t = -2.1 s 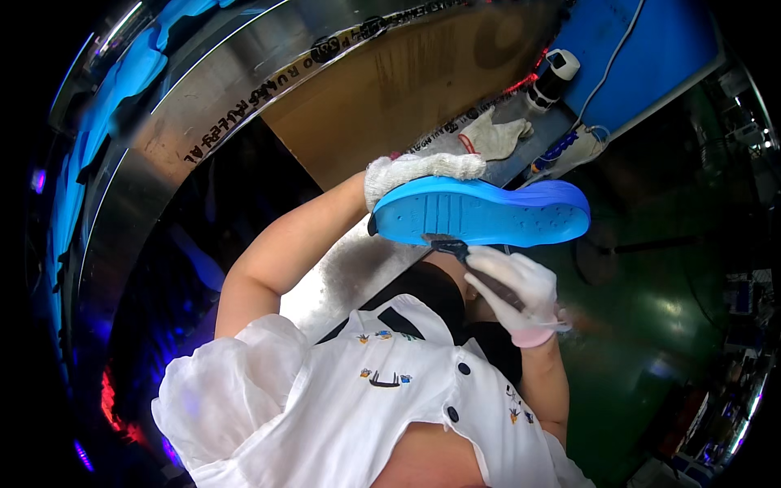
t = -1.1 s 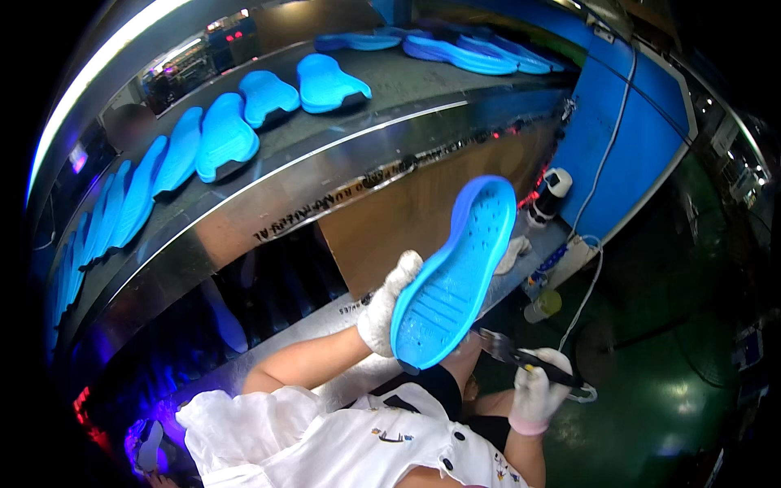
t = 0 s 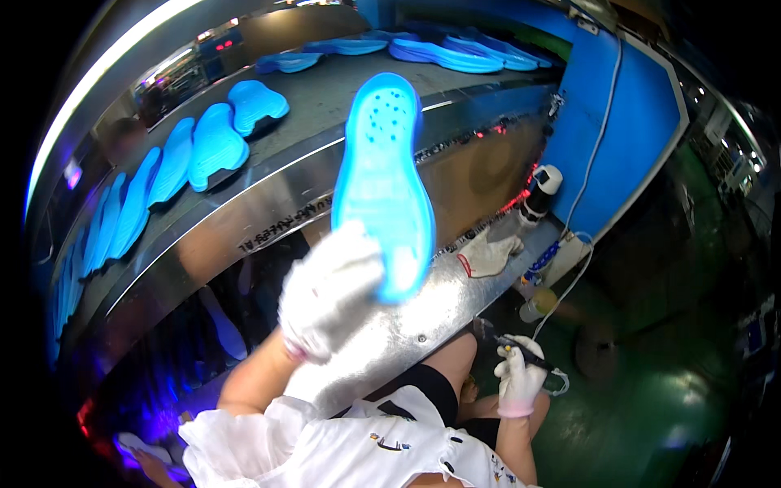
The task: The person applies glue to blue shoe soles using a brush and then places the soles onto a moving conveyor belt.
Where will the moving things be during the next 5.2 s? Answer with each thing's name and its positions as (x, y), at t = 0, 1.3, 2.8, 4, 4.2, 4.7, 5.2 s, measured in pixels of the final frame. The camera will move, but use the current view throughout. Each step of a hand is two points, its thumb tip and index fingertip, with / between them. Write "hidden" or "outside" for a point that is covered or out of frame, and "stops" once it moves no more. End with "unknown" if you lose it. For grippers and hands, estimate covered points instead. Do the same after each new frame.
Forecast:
black glue brush with hose: (519, 350) (463, 337) (449, 379) (475, 367) (493, 371) (496, 367) (470, 363)
blue shoe sole: (383, 185) (443, 303) (474, 327) (455, 319) (477, 308) (427, 77) (390, 61)
blue shoe sole: (256, 105) (256, 105) (256, 105) (256, 105) (256, 105) (256, 105) (272, 78)
left hand: (369, 296)/(377, 269) (390, 308)/(449, 317) (451, 283)/(471, 302) (419, 280)/(448, 267) (427, 268)/(467, 282) (387, 88)/(462, 106) (295, 119)/(305, 111)
right hand: (511, 347)/(514, 337) (447, 334)/(454, 325) (433, 388)/(431, 375) (472, 385)/(469, 372) (469, 367)/(475, 354) (480, 369)/(487, 357) (458, 368)/(464, 354)

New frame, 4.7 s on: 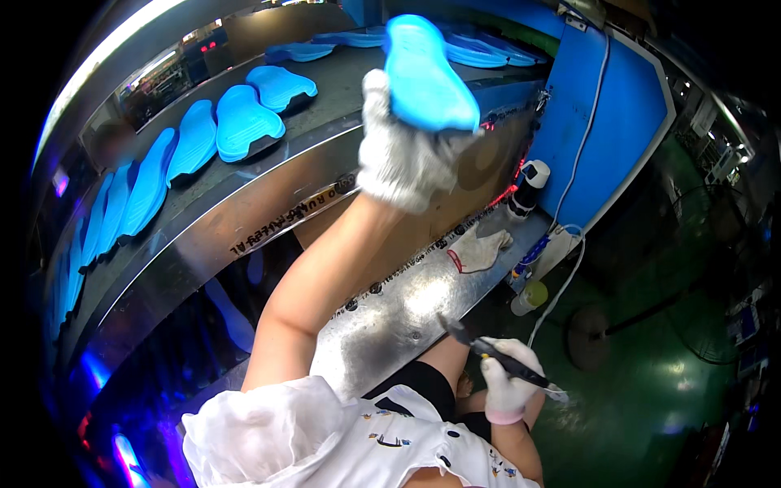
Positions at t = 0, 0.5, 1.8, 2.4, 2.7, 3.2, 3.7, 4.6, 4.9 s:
black glue brush with hose: (498, 356) (471, 354) (465, 337) (490, 325) (482, 336) (446, 369) (440, 375) (464, 379) (471, 381)
blue shoe sole: (427, 76) (390, 60) hidden hidden hidden hidden hidden hidden hidden
blue shoe sole: (281, 88) (279, 72) (447, 310) (460, 303) (454, 294) (462, 277) (475, 320) (463, 320) (457, 319)
left hand: (391, 85)/(461, 104) (297, 115)/(305, 108) (409, 305)/(454, 314) (418, 297)/(463, 301) (410, 286)/(468, 299) (412, 255)/(472, 270) (443, 285)/(460, 298) (449, 279)/(467, 284) (444, 274)/(465, 283)
right hand: (482, 359)/(489, 347) (460, 360)/(466, 345) (449, 333)/(456, 329) (465, 332)/(473, 321) (458, 340)/(466, 330) (439, 364)/(447, 351) (433, 378)/(432, 364) (460, 384)/(459, 370) (471, 381)/(472, 369)

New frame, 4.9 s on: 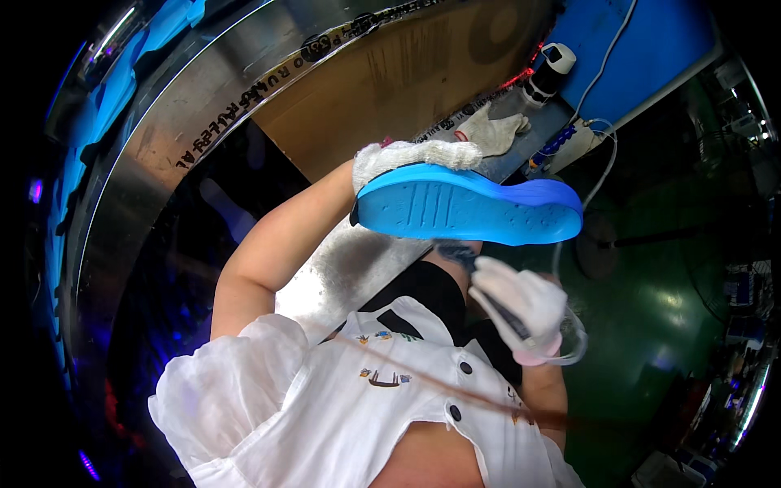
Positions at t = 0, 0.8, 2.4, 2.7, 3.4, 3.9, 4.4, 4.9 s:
black glue brush with hose: (486, 288) (514, 266) (558, 242) (525, 243) (499, 217) (456, 255) (469, 258) (486, 248)
blue shoe sole: (469, 207) outside outside hidden hidden hidden hidden hidden
blue shoe sole: outside outside (419, 195) (413, 195) (454, 199) (451, 189) (452, 166) (478, 184)
left hand: (452, 151)/(477, 165) outside (433, 267)/(426, 257) (364, 183)/(414, 191) (402, 189)/(461, 194) (408, 191)/(470, 200) (390, 145)/(476, 157) (427, 123)/(487, 173)
right hand: (486, 288)/(488, 273) (499, 277)/(512, 255) (551, 236)/(546, 226) (524, 239)/(524, 231) (477, 214)/(486, 207) (445, 253)/(452, 234) (453, 256)/(466, 238) (466, 253)/(468, 229)

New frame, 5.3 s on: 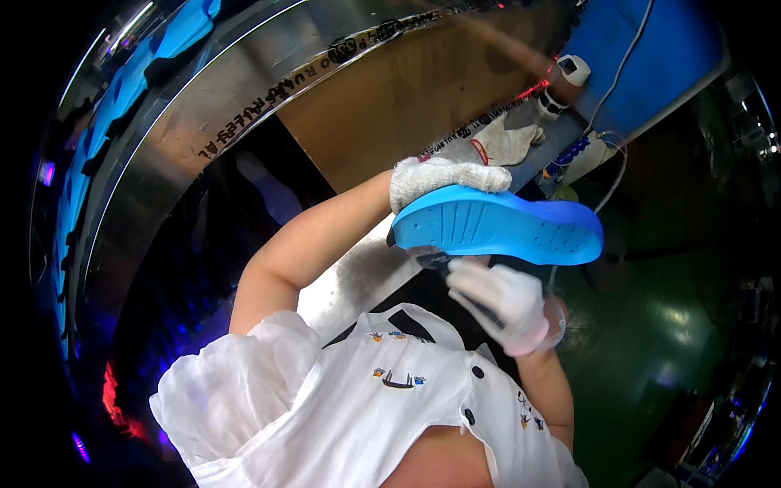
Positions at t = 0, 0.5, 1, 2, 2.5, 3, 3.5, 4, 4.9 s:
black glue brush with hose: (470, 290) (494, 278) (509, 274) (495, 274) (501, 281) (481, 275) (474, 265) (502, 241) (504, 229)
blue shoe sole: (495, 228) (486, 213) (474, 200) outside outside outside outside outside hidden
blue shoe sole: outside outside outside outside outside outside outside (396, 67) (452, 213)
left hand: (497, 180)/(502, 202) (485, 158)/(497, 179) (435, 145)/(476, 165) (255, 3)/(253, 2) outside outside outside (376, 194)/(365, 186) (415, 202)/(467, 220)
right hand: (462, 294)/(456, 282) (482, 281)/(484, 266) (500, 282)/(505, 270) (477, 283)/(488, 261) (487, 287)/(493, 269) (467, 281)/(472, 264) (460, 272)/(466, 251) (491, 244)/(494, 232) (495, 226)/(501, 222)

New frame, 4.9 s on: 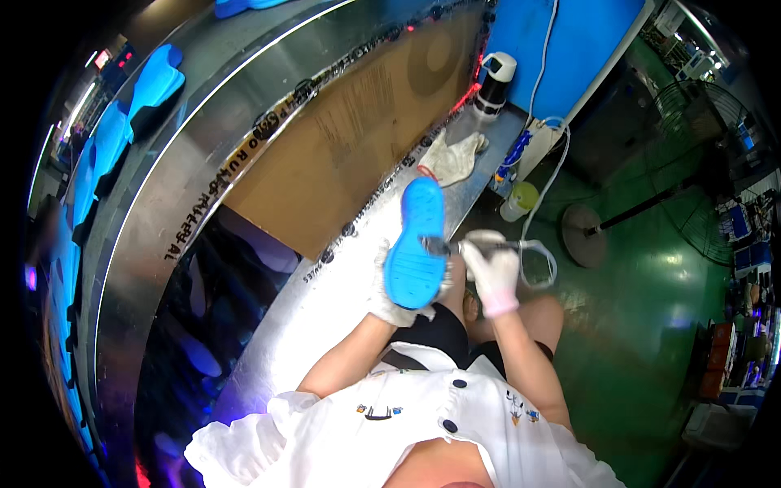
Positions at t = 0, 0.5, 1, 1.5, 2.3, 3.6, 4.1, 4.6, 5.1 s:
black glue brush with hose: (470, 246) (440, 270) (470, 268) (431, 334) (443, 329) (507, 304) (477, 286) (516, 257) (501, 268)
blue shoe sole: (417, 244) (428, 229) (418, 218) (435, 217) (449, 249) (314, 84) outside stops
blue shoe sole: (156, 78) (156, 78) (156, 78) (156, 78) (156, 78) (156, 78) (184, 46) (326, 173) (402, 243)
left hand: (380, 242)/(434, 245) (381, 243)/(435, 224) (363, 224)/(437, 215) (376, 191)/(446, 206) (392, 205)/(421, 215) (191, 66)/(329, 14) (213, 82)/(193, 85) (373, 297)/(372, 289) (353, 239)/(409, 247)
right hand: (461, 246)/(466, 241) (423, 267)/(432, 254) (446, 275)/(452, 256) (424, 334)/(421, 322) (440, 334)/(431, 320) (487, 313)/(494, 291) (468, 295)/(472, 277) (509, 262)/(512, 248) (499, 267)/(501, 256)

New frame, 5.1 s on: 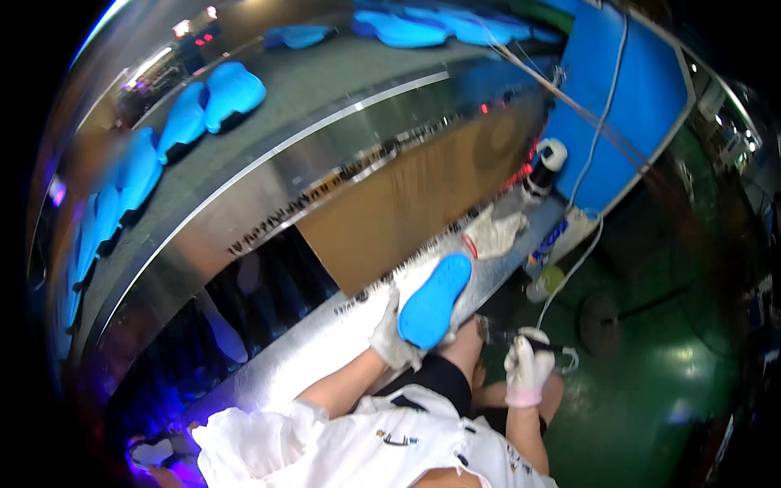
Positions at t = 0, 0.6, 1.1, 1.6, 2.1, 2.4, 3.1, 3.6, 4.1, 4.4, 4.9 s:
black glue brush with hose: (519, 340) (479, 346) (461, 355) (484, 344) (489, 358) (486, 375) (485, 384) (499, 395) (537, 347) (526, 348) (538, 349)
blue shoe sole: (434, 301) (460, 287) (476, 289) (474, 282) (490, 298) (495, 316) (480, 308) (479, 273) (410, 25) stops
left hand: (391, 286)/(439, 306) (407, 287)/(472, 291) (423, 304)/(476, 300) (415, 283)/(481, 286) (439, 252)/(482, 274) (466, 264)/(487, 279) (464, 278)/(486, 264) (430, 212)/(480, 247) (508, 143)/(505, 118) (535, 121)/(511, 70) (401, 95)/(379, 77)
right hand: (517, 339)/(521, 330) (467, 345)/(477, 336) (471, 342)/(475, 334) (471, 349)/(482, 333) (464, 371)/(467, 355) (461, 375)/(460, 361) (484, 379)/(484, 371) (485, 394)/(493, 381) (523, 351)/(532, 338) (514, 349)/(522, 337) (528, 350)/(536, 340)

